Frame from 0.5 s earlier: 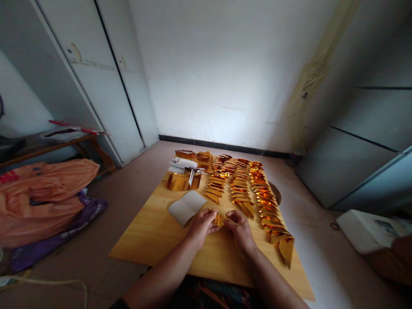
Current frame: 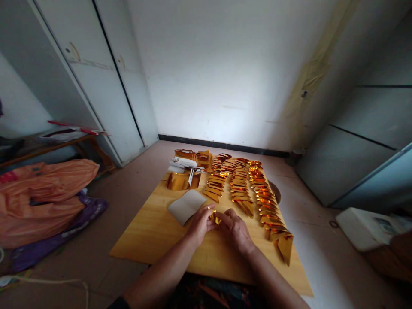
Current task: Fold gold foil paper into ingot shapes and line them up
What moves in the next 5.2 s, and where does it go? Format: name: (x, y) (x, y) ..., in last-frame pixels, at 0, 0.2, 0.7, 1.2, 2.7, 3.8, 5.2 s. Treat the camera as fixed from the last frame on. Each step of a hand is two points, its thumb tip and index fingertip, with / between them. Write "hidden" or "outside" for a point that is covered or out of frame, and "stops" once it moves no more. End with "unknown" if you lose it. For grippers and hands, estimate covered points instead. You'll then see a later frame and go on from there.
left hand: (213, 209)/(215, 205) (212, 209)/(217, 207) (216, 213)/(217, 210) (216, 211)/(212, 197) (215, 212)/(208, 197) (213, 210)/(212, 205) (209, 206)/(209, 208)
right hand: (223, 222)/(214, 215) (225, 221)/(215, 214) (223, 220)/(218, 211) (226, 217)/(226, 211) (219, 219)/(218, 213) (218, 219)/(213, 211) (225, 214)/(225, 207)

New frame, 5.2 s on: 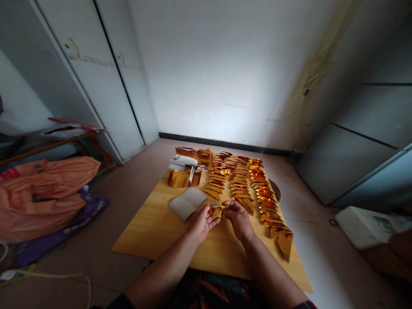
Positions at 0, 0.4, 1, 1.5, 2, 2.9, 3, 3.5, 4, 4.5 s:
folded gold foil ingot: (218, 210) (218, 208) (217, 208) (217, 209) (219, 212) (221, 222) (220, 221) (218, 222) (220, 223) (217, 221)
left hand: (210, 204)/(210, 206) (212, 204)/(210, 206) (212, 207)/(209, 204) (214, 211)/(211, 206) (215, 212)/(216, 210) (213, 232)/(221, 233) (214, 231)/(219, 234) (207, 235)/(218, 233) (208, 235)/(218, 233) (213, 228)/(214, 232)
right hand: (225, 211)/(225, 204) (225, 209)/(225, 204) (226, 206)/(225, 203) (224, 212)/(224, 214) (226, 213)/(225, 218) (228, 226)/(226, 229) (230, 225)/(227, 231) (219, 226)/(225, 221) (233, 224)/(229, 223) (222, 216)/(224, 216)

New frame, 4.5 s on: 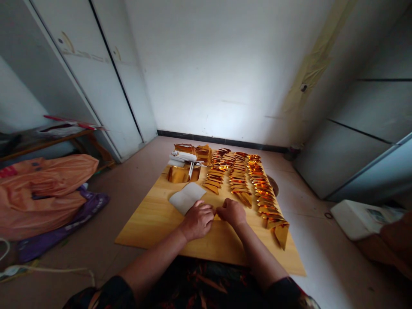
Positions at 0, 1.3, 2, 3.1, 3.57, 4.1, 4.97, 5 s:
folded gold foil ingot: (216, 214) (220, 212) (220, 210) (219, 207) (219, 206) (220, 204) (219, 201) (221, 200)
left hand: (212, 220)/(214, 224) (216, 212)/(218, 211) (214, 213)/(218, 210) (212, 212)/(219, 205) (212, 213)/(221, 204) (211, 207)/(215, 193) (215, 209)/(212, 187) (216, 210)/(212, 187)

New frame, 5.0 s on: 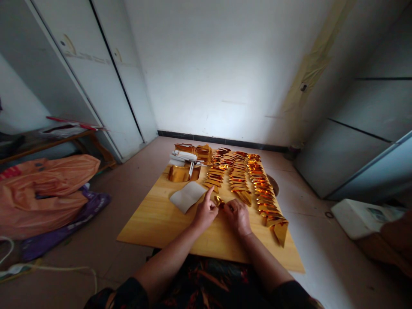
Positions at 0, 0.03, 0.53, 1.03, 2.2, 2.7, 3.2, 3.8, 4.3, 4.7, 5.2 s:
folded gold foil ingot: (219, 200) (221, 199) (218, 202) (219, 203) (219, 202) (217, 201) (218, 201) (218, 199) (218, 199) (217, 196) (230, 187)
right hand: (227, 203)/(226, 209) (227, 203)/(226, 209) (225, 204)/(225, 210) (227, 202)/(226, 207) (225, 203)/(224, 207) (224, 204)/(225, 204) (224, 202)/(224, 206) (224, 201)/(226, 204) (224, 202)/(226, 201) (227, 202)/(227, 203) (240, 185)/(238, 190)

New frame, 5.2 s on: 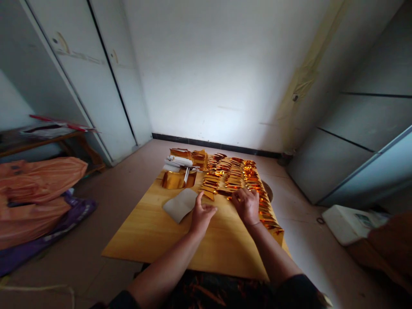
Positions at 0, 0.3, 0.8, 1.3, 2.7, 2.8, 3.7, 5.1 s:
folded gold foil ingot: (227, 195) (246, 167) (244, 161) (245, 161) hidden hidden hidden hidden
white-backed gold foil sheet: (180, 205) (180, 205) (180, 205) (180, 205) (180, 205) (184, 201) (190, 214) (209, 213)
left hand: (216, 207)/(203, 192) (214, 211)/(207, 195) (213, 221)/(213, 207) (213, 222)/(214, 209) (200, 214)/(204, 210) (193, 210)/(191, 196) (201, 217)/(202, 219) (199, 215)/(203, 203)
right hand: (236, 193)/(235, 198) (253, 168)/(252, 173) (250, 162)/(250, 165) (248, 164)/(248, 166) (213, 203)/(210, 206) (210, 217)/(206, 220) (205, 220)/(198, 211) (219, 211)/(218, 216)

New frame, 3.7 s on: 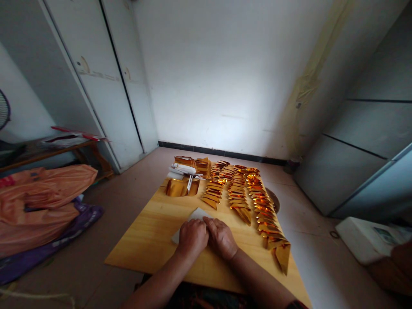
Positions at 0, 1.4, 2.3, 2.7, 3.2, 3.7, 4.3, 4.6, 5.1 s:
white-backed gold foil sheet: (192, 223) (212, 223) (209, 226) (209, 226) (209, 226) (210, 226) (211, 223) stops
left hand: (204, 227)/(204, 228) (201, 225)/(206, 212) (195, 231)/(204, 210) (195, 233)/(205, 217) (197, 233)/(205, 220) (200, 233)/(206, 223) (206, 228)/(208, 222) (204, 228)/(208, 222) (204, 222)/(207, 213)
right hand: (207, 230)/(201, 220) (222, 221)/(221, 226) (219, 222)/(218, 217) (219, 223)/(216, 215) (218, 222)/(216, 218) (216, 221)/(217, 223) (218, 223)/(219, 221) (211, 229)/(218, 220) (212, 229)/(218, 219)

